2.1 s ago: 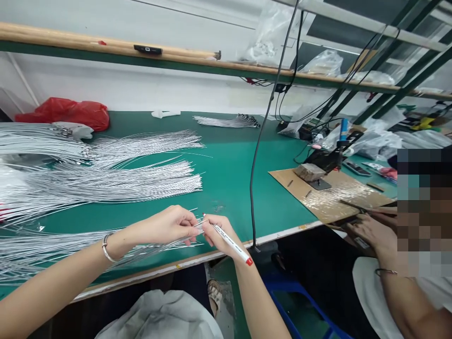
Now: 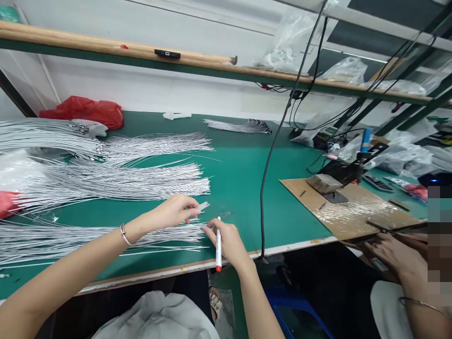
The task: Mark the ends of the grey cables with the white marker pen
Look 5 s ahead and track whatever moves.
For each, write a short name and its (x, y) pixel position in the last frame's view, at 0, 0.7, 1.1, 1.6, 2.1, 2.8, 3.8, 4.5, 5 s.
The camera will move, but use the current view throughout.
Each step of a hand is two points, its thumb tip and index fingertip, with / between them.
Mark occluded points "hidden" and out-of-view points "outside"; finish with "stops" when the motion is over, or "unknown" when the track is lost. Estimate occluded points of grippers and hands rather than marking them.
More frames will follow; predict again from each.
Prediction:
white marker pen with red end: (219, 247) (225, 252) (221, 253) (236, 251) (243, 245) (224, 262) (268, 258) (265, 257) (264, 257)
small bunch of grey cables: (169, 223) (179, 224) (182, 224) (184, 230) (187, 230) (190, 226) (199, 244) (203, 245) (203, 244)
left hand: (204, 210)/(198, 220) (215, 213)/(205, 226) (218, 213)/(208, 226) (219, 222)/(209, 235) (221, 222)/(212, 236) (224, 217)/(215, 231) (227, 243)/(220, 253) stops
right hand: (205, 227)/(206, 229) (214, 221)/(214, 203) (216, 223)/(216, 203) (216, 221)/(215, 225) (223, 214)/(217, 222) (217, 226)/(223, 205) (249, 232)/(243, 239) (239, 235)/(237, 248) (237, 236)/(236, 247)

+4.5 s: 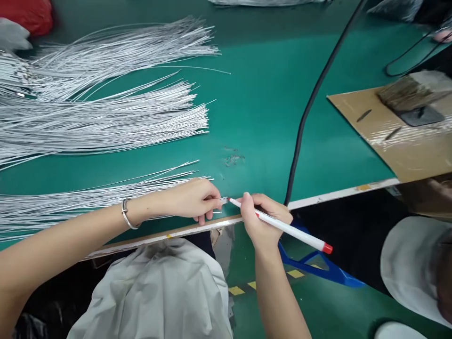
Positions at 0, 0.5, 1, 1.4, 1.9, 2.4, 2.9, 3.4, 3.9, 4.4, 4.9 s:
white marker pen with red end: (282, 226) (281, 226) (284, 228) (282, 228) (315, 247) (325, 293) (329, 302) (244, 301) hidden hidden hidden
small bunch of grey cables: (189, 209) (189, 208) (190, 208) (190, 209) (186, 211) (164, 249) (172, 239) (109, 247) (137, 285) (125, 326) (119, 307)
left hand: (225, 206)/(215, 217) (225, 206)/(215, 217) (227, 206)/(214, 217) (228, 205)/(213, 217) (231, 206)/(215, 220) (238, 228)/(211, 252) (243, 223)/(227, 239) unknown
right hand: (243, 195)/(239, 210) (241, 195)/(237, 209) (242, 196)/(240, 214) (241, 198)/(240, 216) (293, 210)/(266, 206) (294, 219)/(252, 212) (298, 216)/(263, 196) (201, 230)/(186, 218) (196, 276)/(201, 278) unknown

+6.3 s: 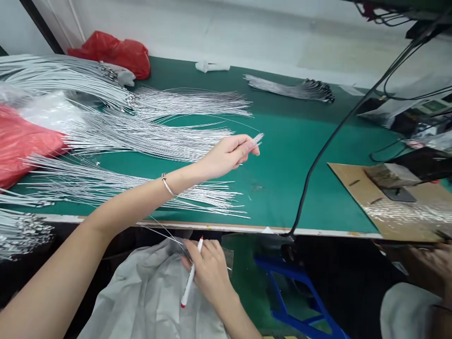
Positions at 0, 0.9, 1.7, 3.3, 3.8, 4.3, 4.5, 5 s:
white marker pen with red end: (192, 273) (202, 221) (199, 220) (255, 201) (274, 235) (263, 245) (241, 232) (251, 249)
small bunch of grey cables: (226, 162) hidden (169, 119) hidden hidden hidden hidden hidden
small bunch of grey cables: hidden hidden hidden hidden hidden (198, 172) (198, 194) (191, 208)
right hand: (185, 253)/(185, 242) (195, 206)/(189, 204) (194, 203)/(187, 196) (253, 181)/(252, 175) (279, 212)/(276, 199) (254, 215)/(246, 204) (228, 207)/(223, 195) (249, 213)/(258, 196)

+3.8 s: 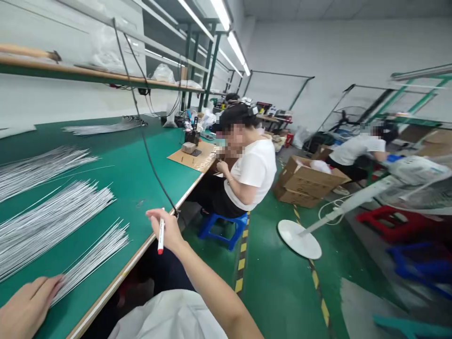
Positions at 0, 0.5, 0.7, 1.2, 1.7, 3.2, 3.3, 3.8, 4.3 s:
white marker pen with red end: (161, 234) (161, 246) (138, 259) (154, 259) (150, 273) (145, 263) stops
small bunch of grey cables: hidden (61, 262) (77, 279) (77, 301) (85, 298) (89, 279) stops
right hand: (151, 220)/(145, 214) (139, 237)/(134, 235) (110, 257)/(107, 251) (132, 241)/(132, 224) (135, 255)/(134, 228) (110, 265)/(126, 268) (110, 267)/(128, 270) (112, 259)/(120, 269) (118, 257)/(126, 268)

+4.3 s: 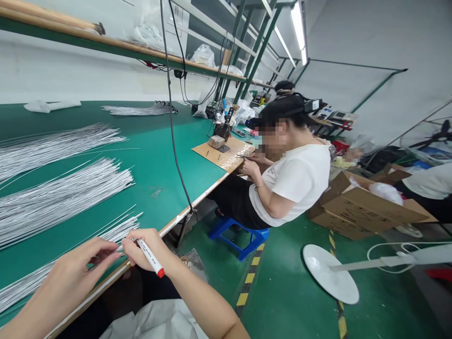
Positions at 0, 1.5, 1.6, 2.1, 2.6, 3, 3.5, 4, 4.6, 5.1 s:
white marker pen with red end: (150, 257) (162, 259) (162, 257) (167, 261) (162, 260) (165, 254) (164, 260) (163, 262) (163, 254) (161, 254)
small bunch of grey cables: (97, 260) (102, 283) (102, 284) (98, 278) (102, 282) (108, 275) (99, 278) (101, 288) (91, 289) (91, 287)
left hand: (120, 256)/(120, 253) (114, 259)/(120, 273) (116, 260)/(121, 272) (127, 246)/(128, 257) (132, 245)/(133, 258) (131, 247)/(135, 257) (125, 246)/(119, 269) (127, 250)/(129, 261) stops
right hand: (126, 245)/(132, 259) (131, 244)/(142, 255) (130, 242)/(143, 255) (146, 237)/(139, 228) (138, 242)/(138, 244) (139, 239)/(145, 251) (142, 240)/(134, 231) (138, 247)/(142, 254) (132, 239)/(140, 255) (132, 245)/(130, 245)

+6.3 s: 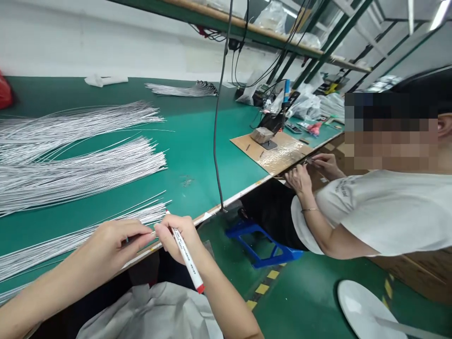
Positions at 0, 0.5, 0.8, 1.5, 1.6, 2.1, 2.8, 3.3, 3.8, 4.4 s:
white marker pen with red end: (186, 256) (189, 255) (199, 248) (190, 256) (187, 255) (190, 263) (185, 271) (207, 236) (186, 253) (195, 247)
small bunch of grey cables: (127, 244) (123, 251) (123, 261) (117, 271) (115, 271) (121, 265) (134, 249) (147, 242) (146, 235) (147, 234)
left hand: (154, 241)/(150, 252) (157, 237)/(153, 251) (154, 234)/(152, 249) (154, 242)/(146, 262) (155, 246)/(148, 263) (152, 239)/(152, 254) (160, 226)/(156, 245) (169, 225)/(163, 241) (169, 217)/(167, 233) (170, 217)/(165, 233)
right hand: (154, 230)/(166, 243) (156, 230)/(168, 245) (165, 222)/(164, 239) (159, 236)/(160, 245) (159, 239)/(158, 246) (157, 235)/(163, 251) (173, 238)/(171, 213) (188, 212)/(181, 212) (179, 230)/(172, 215) (187, 226)/(181, 212)

